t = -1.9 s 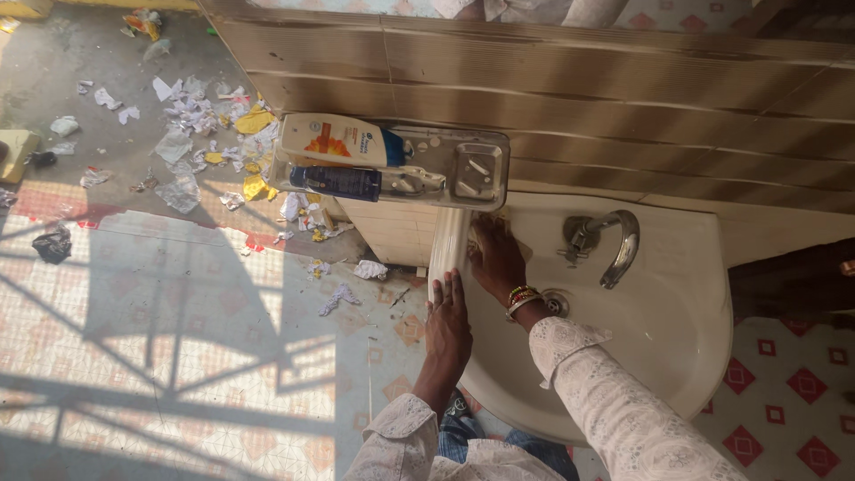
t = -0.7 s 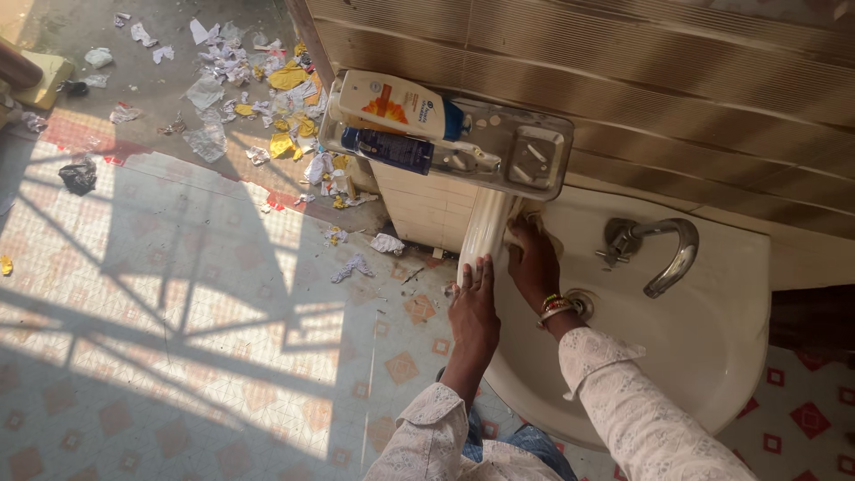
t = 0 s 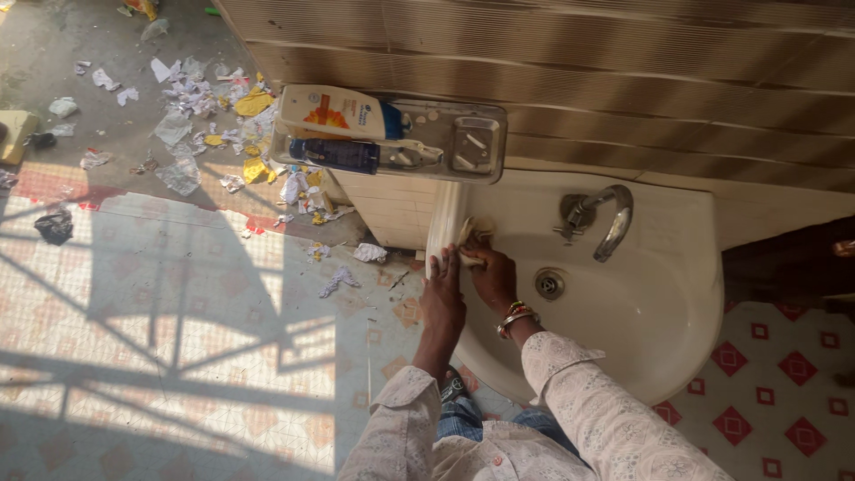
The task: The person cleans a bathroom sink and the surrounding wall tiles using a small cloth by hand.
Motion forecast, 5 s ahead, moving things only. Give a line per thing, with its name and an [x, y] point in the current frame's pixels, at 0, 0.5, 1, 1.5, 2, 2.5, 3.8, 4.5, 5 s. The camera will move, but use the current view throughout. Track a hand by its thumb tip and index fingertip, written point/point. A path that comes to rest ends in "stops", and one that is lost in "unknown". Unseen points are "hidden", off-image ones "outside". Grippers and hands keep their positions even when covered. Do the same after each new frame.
small beige cleaning cloth: [476, 243] [470, 305] [497, 316] [494, 321] [566, 332] [619, 313] [627, 325] [568, 333] [620, 297]
left hand: [453, 296]/[452, 245] [449, 300]/[446, 245] [449, 299]/[446, 253] [468, 303]/[445, 259] [525, 314]/[503, 281] [588, 350]/[576, 332] [580, 363]/[567, 367] [560, 359]/[557, 355] [523, 359]/[522, 356]
right hand: [477, 264]/[465, 246] [467, 325]/[464, 306] [491, 333]/[481, 319] [490, 340]/[484, 335] [554, 351]/[548, 351] [623, 333]/[610, 331] [618, 346]/[613, 341] [552, 356]/[544, 347] [591, 334]/[599, 306]

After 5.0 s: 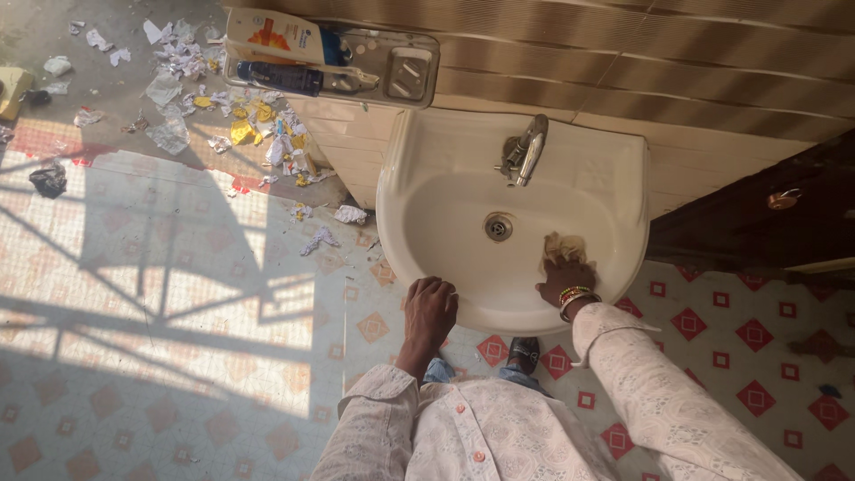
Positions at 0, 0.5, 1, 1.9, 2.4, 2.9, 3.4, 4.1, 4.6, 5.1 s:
small beige cleaning cloth: [564, 250] [424, 234] [542, 202] [514, 222] [482, 213] [498, 212] [534, 232] [531, 222] [470, 199] [485, 202]
left hand: [452, 293]/[451, 290] [415, 250]/[417, 238] [441, 247]/[445, 237] [446, 223]/[448, 222] stops
right hand: [533, 284]/[545, 260] [420, 256]/[414, 243] [547, 201]/[560, 202] [529, 199]/[539, 202] [508, 201]/[514, 194] [482, 203]/[484, 197] [572, 219]/[573, 219] [572, 214]/[568, 215] [474, 199]/[474, 197] [487, 205]/[489, 203]

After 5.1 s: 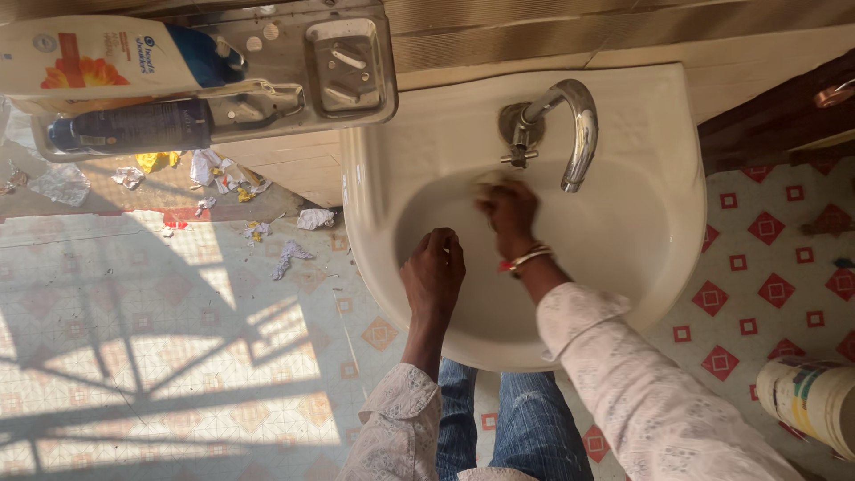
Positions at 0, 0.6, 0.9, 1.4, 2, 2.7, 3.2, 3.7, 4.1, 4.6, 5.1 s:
small beige cleaning cloth: [489, 184] [527, 207] [462, 193] [481, 194] [519, 211] [481, 310] [393, 238] [467, 366] [523, 333] [598, 334] [702, 201]
left hand: [453, 237]/[453, 236] [452, 239]/[451, 238] [459, 243]/[458, 242] [463, 246]/[462, 243] [460, 235]/[459, 234] [412, 241]/[412, 229] [379, 293]/[379, 280] [364, 309]/[369, 303] [394, 281]/[399, 278] [568, 290]/[562, 287] [706, 228]/[705, 218]
right hand: [493, 187]/[494, 185] [553, 181]/[552, 180] [474, 193]/[474, 189] [495, 192]/[499, 186] [538, 200]/[549, 193] [478, 306]/[482, 290] [386, 241]/[395, 229] [473, 385]/[466, 366] [519, 336]/[515, 311] [597, 346]/[582, 322] [720, 224]/[714, 205]

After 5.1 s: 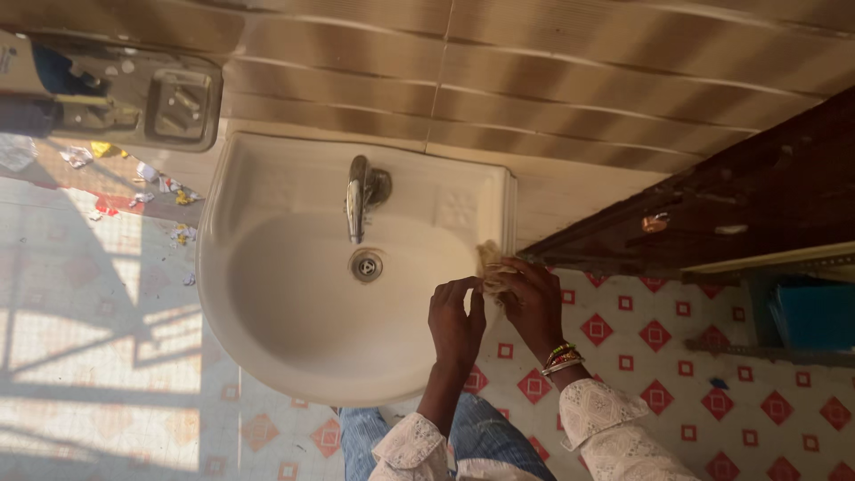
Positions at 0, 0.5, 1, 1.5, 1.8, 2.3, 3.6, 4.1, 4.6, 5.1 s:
small beige cleaning cloth: [490, 269] [491, 173] [467, 189] [472, 229] [472, 237] [444, 217] [457, 194] [465, 246] [438, 247] [418, 260]
left hand: [476, 291]/[478, 283] [496, 251]/[480, 236] [489, 250]/[461, 235] [460, 253]/[454, 249] [459, 252]/[460, 253] [465, 253]/[453, 244] [491, 224]/[481, 190] [496, 278]/[487, 257] [496, 257]/[454, 254] [452, 294]/[430, 292]
right hand: [502, 291]/[496, 274] [487, 200]/[482, 186] [472, 227]/[464, 214] [479, 271]/[469, 248] [490, 265]/[474, 253] [461, 218]/[457, 195] [484, 174]/[491, 165] [468, 180]/[473, 185] [465, 182]/[476, 189] [465, 182]/[477, 192]

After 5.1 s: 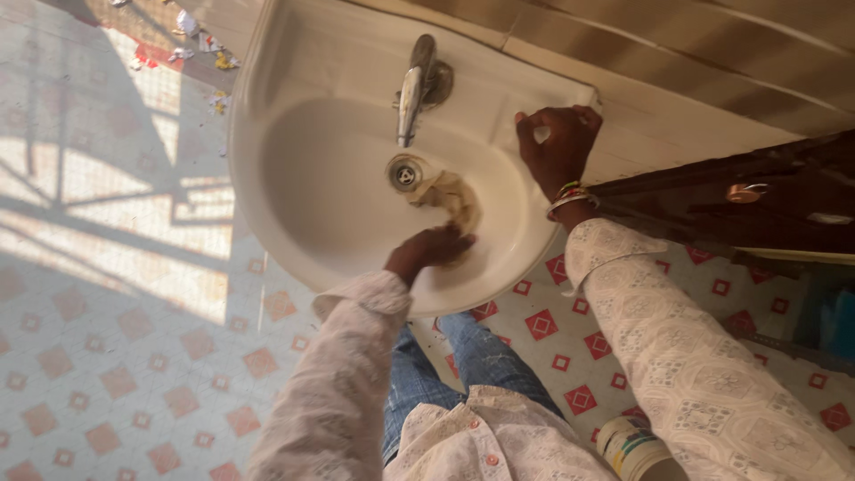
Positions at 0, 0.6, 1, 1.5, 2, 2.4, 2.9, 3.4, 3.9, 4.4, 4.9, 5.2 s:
small beige cleaning cloth: [448, 198] [391, 212] [417, 218] [346, 214] [293, 197] [297, 46] [299, 71] [323, 66] [317, 68] [324, 70] [314, 67] [317, 70]
left hand: [477, 242]/[454, 234] [375, 254]/[354, 235] [423, 283]/[425, 263] [295, 210]/[298, 204] [241, 135]/[228, 98] [234, 129]/[226, 95] stops
right hand: [519, 116]/[530, 131] [523, 119]/[530, 127] [423, 206]/[430, 191] [334, 233]/[347, 231] [290, 223]/[309, 209] [265, 60]/[276, 34] [255, 97]/[273, 99] [283, 118]/[292, 94] [275, 147]/[289, 99] [270, 131]/[298, 86] [273, 89]/[288, 95] [274, 105]/[285, 105]

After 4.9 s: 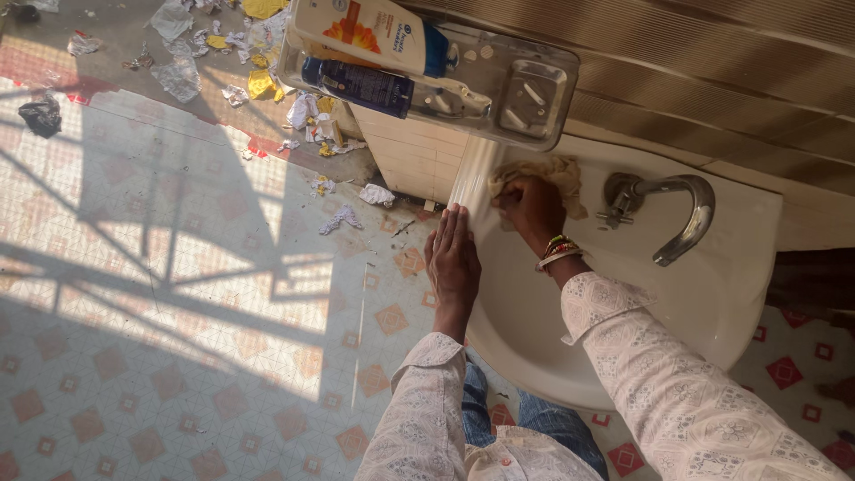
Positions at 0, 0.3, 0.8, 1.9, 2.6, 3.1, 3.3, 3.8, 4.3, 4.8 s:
small beige cleaning cloth: [538, 179] [542, 182] [521, 162] [472, 178] [472, 162] [500, 170] [490, 213] [464, 217] [465, 251] [480, 308]
left hand: [467, 234]/[462, 208] [466, 233]/[462, 207] [464, 231]/[453, 209] [457, 232]/[449, 212] [454, 234]/[444, 214] [447, 233]/[432, 217] [451, 233]/[438, 216] [452, 239]/[440, 224] [459, 306]/[446, 275] [445, 317]/[455, 311]
right hand: [495, 197]/[502, 200] [493, 210]/[501, 209] [478, 168]/[481, 153] [461, 173]/[465, 162] [465, 163]/[466, 154] [489, 190]/[489, 171] [481, 227]/[490, 207] [473, 237]/[473, 223] [469, 276]/[467, 247] [492, 331]/[470, 315]

